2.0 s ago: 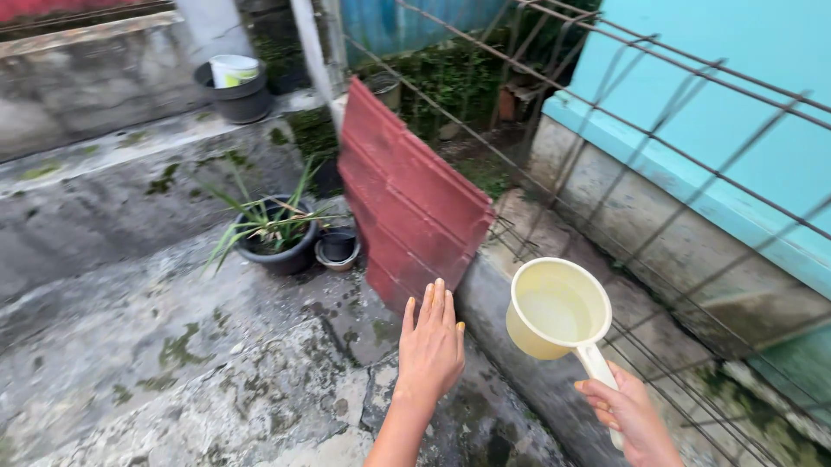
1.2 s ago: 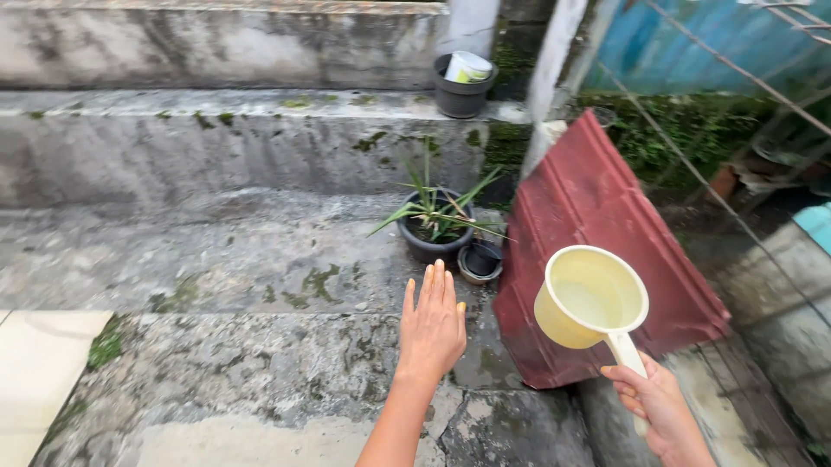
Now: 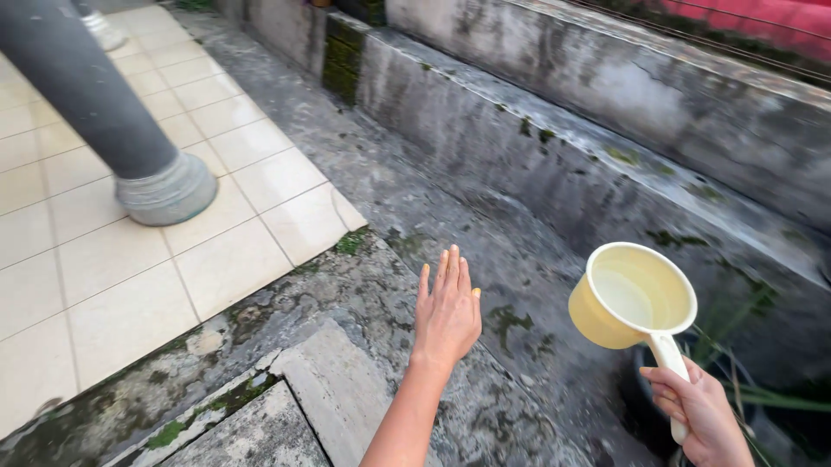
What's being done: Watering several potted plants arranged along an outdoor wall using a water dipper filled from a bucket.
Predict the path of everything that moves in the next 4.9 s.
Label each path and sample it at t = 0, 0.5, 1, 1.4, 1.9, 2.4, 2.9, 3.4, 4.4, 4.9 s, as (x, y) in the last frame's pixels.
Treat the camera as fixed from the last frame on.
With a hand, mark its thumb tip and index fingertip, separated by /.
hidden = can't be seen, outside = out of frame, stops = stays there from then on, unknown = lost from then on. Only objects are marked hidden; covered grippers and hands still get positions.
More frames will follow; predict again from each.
pale yellow plastic water dipper: (634, 297) (525, 191) (476, 149) (451, 107) (439, 88) (415, 44) (384, 20) outside outside outside
left hand: (477, 292)/(460, 258) (394, 205)/(378, 183) (365, 151)/(350, 132) (339, 104)/(325, 88) (349, 77)/(334, 61) (337, 40)/(323, 29) (319, 14)/(307, 4) outside outside outside
right hand: (651, 373)/(655, 364) (544, 242)/(545, 235) (493, 190)/(497, 188) (467, 143)/(470, 141) (458, 120)/(459, 123) (431, 71)/(435, 71) (400, 41)/(403, 41) (376, 18)/(380, 19) outside outside

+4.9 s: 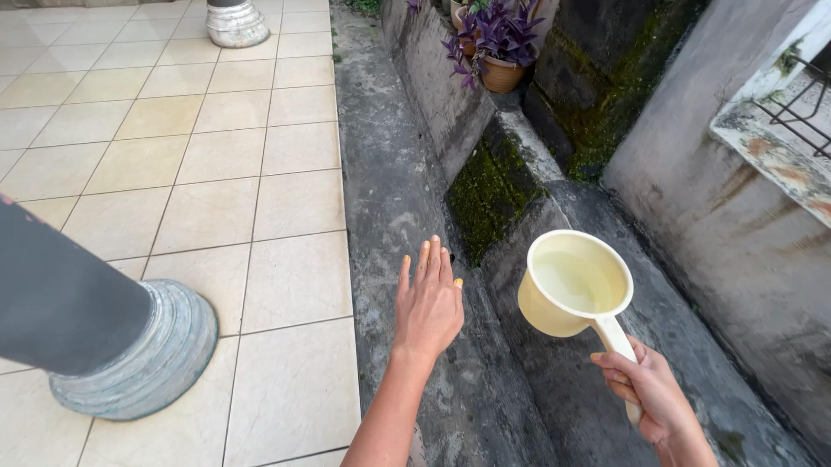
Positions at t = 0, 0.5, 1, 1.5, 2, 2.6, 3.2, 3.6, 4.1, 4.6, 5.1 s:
pale yellow plastic water dipper: (576, 284) (508, 192) (485, 135) (474, 78) (459, 41) (434, 6) outside outside outside outside outside
left hand: (456, 282)/(441, 249) (395, 192)/(385, 165) (381, 136)/(370, 114) (387, 76)/(376, 60) (389, 44)/(380, 30) outside outside outside outside outside outside
right hand: (599, 357)/(608, 346) (517, 248)/(526, 241) (494, 178)/(500, 175) (484, 109)/(489, 107) (468, 66)/(474, 68) (437, 28)/(445, 31) outside outside outside outside outside

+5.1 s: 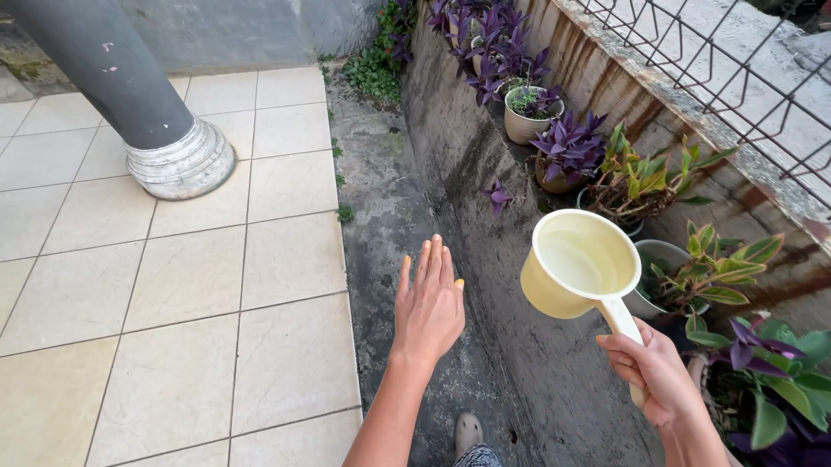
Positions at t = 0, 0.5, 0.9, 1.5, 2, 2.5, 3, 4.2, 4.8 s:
pale yellow plastic water dipper: (582, 265) (542, 185) (531, 140) (497, 86) (465, 45) (449, 11) outside outside outside
left hand: (459, 283)/(442, 248) (433, 201)/(418, 174) (433, 150)/(419, 127) (411, 87)/(400, 69) (385, 38)/(377, 22) (374, 4)/outside outside outside outside
right hand: (604, 340)/(607, 326) (561, 242)/(566, 236) (546, 189)/(552, 182) (510, 124)/(515, 122) (473, 77)/(479, 78) (453, 35)/(459, 37) outside outside outside

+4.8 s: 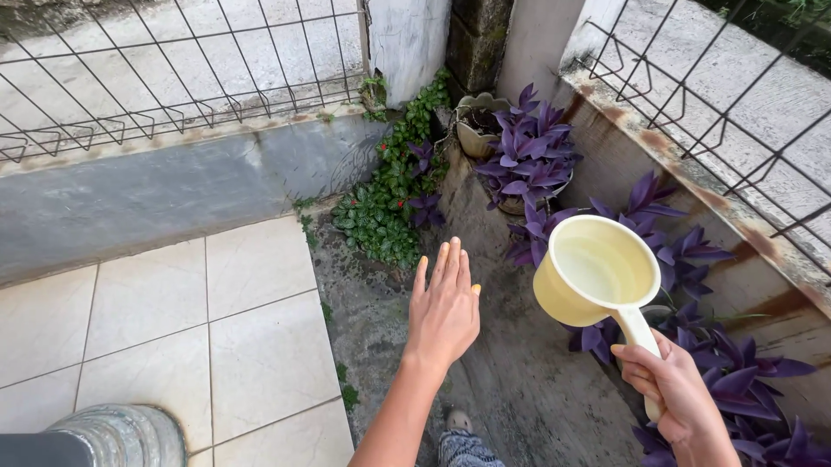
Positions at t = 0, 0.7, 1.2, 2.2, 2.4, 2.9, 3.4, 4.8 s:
pale yellow plastic water dipper: (597, 271) (548, 167) (525, 109) (484, 52) (474, 48) (461, 48) (464, 54) (480, 39)
left hand: (475, 287)/(459, 251) (448, 171)/(434, 143) (441, 112)/(428, 89) (441, 12)/outside (440, 2)/outside outside outside outside
right hand: (620, 348)/(624, 337) (563, 222)/(566, 213) (540, 154)/(546, 150) (481, 82)/(489, 85) (470, 72)/(478, 81) (460, 63)/(463, 72) (465, 63)/(469, 68) (484, 39)/(480, 42)

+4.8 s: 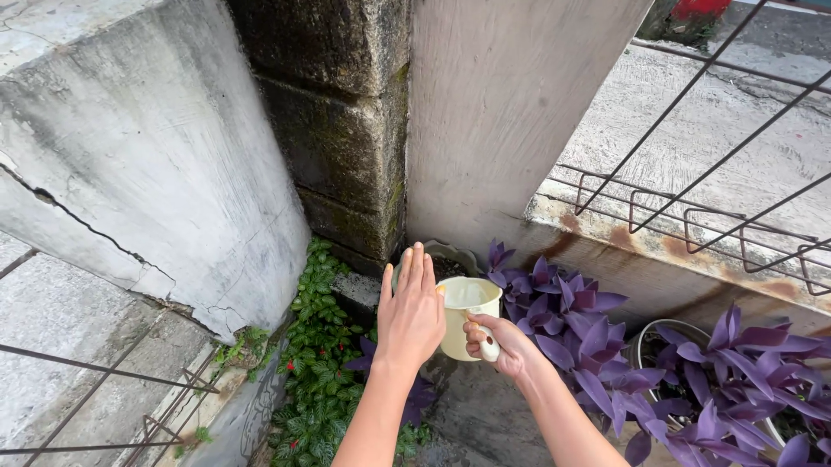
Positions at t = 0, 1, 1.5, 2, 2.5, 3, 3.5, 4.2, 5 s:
pale yellow plastic water dipper: (467, 315) (642, 279) (739, 348) (693, 334) (678, 311) (687, 318) (702, 342) (696, 366) (683, 337)
left hand: (439, 291)/(422, 254) (512, 295)/(496, 255) (571, 310)/(558, 269) (578, 313)/(562, 271) (575, 308)/(560, 268) (571, 312)/(555, 273) (581, 312)/(569, 272) (595, 331)/(581, 286) (585, 325)/(566, 281)
right hand: (474, 315)/(471, 320) (681, 352)/(675, 340) (749, 413)/(748, 405) (699, 401)/(691, 382) (682, 378)/(673, 356) (694, 382)/(684, 362) (705, 406)/(695, 385) (705, 434)/(695, 415) (693, 399)/(684, 381)

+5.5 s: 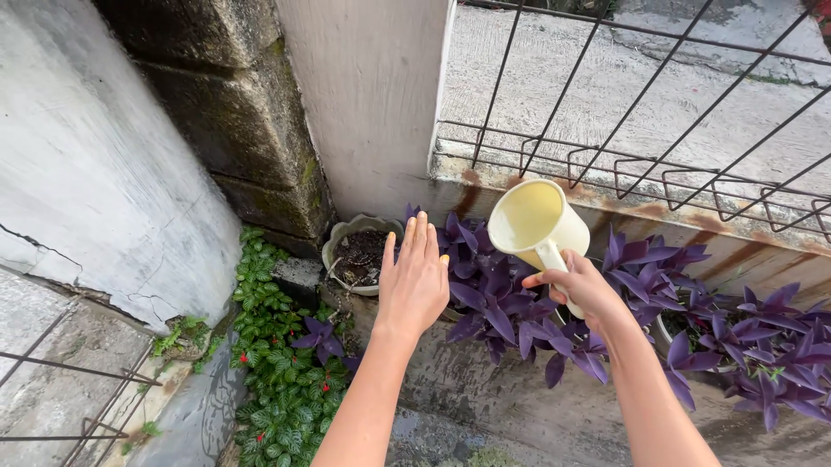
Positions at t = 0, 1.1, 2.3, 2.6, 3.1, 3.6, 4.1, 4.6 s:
pale yellow plastic water dipper: (536, 224) (535, 193) (527, 205) (529, 205) (549, 212) (584, 260) (559, 266) (571, 273)
left hand: (443, 258)/(426, 223) (435, 234)/(421, 198) (441, 233)/(426, 198) (442, 233)/(427, 198) (446, 237)/(432, 200) (472, 244)/(459, 204) (470, 248)/(456, 208) (466, 250)/(452, 211)
right hand: (541, 277)/(538, 262) (533, 240)/(530, 223) (532, 253)/(531, 242) (534, 254)/(534, 243) (564, 257)/(561, 245) (585, 315)/(583, 298) (560, 318)/(557, 304) (594, 305)/(587, 304)

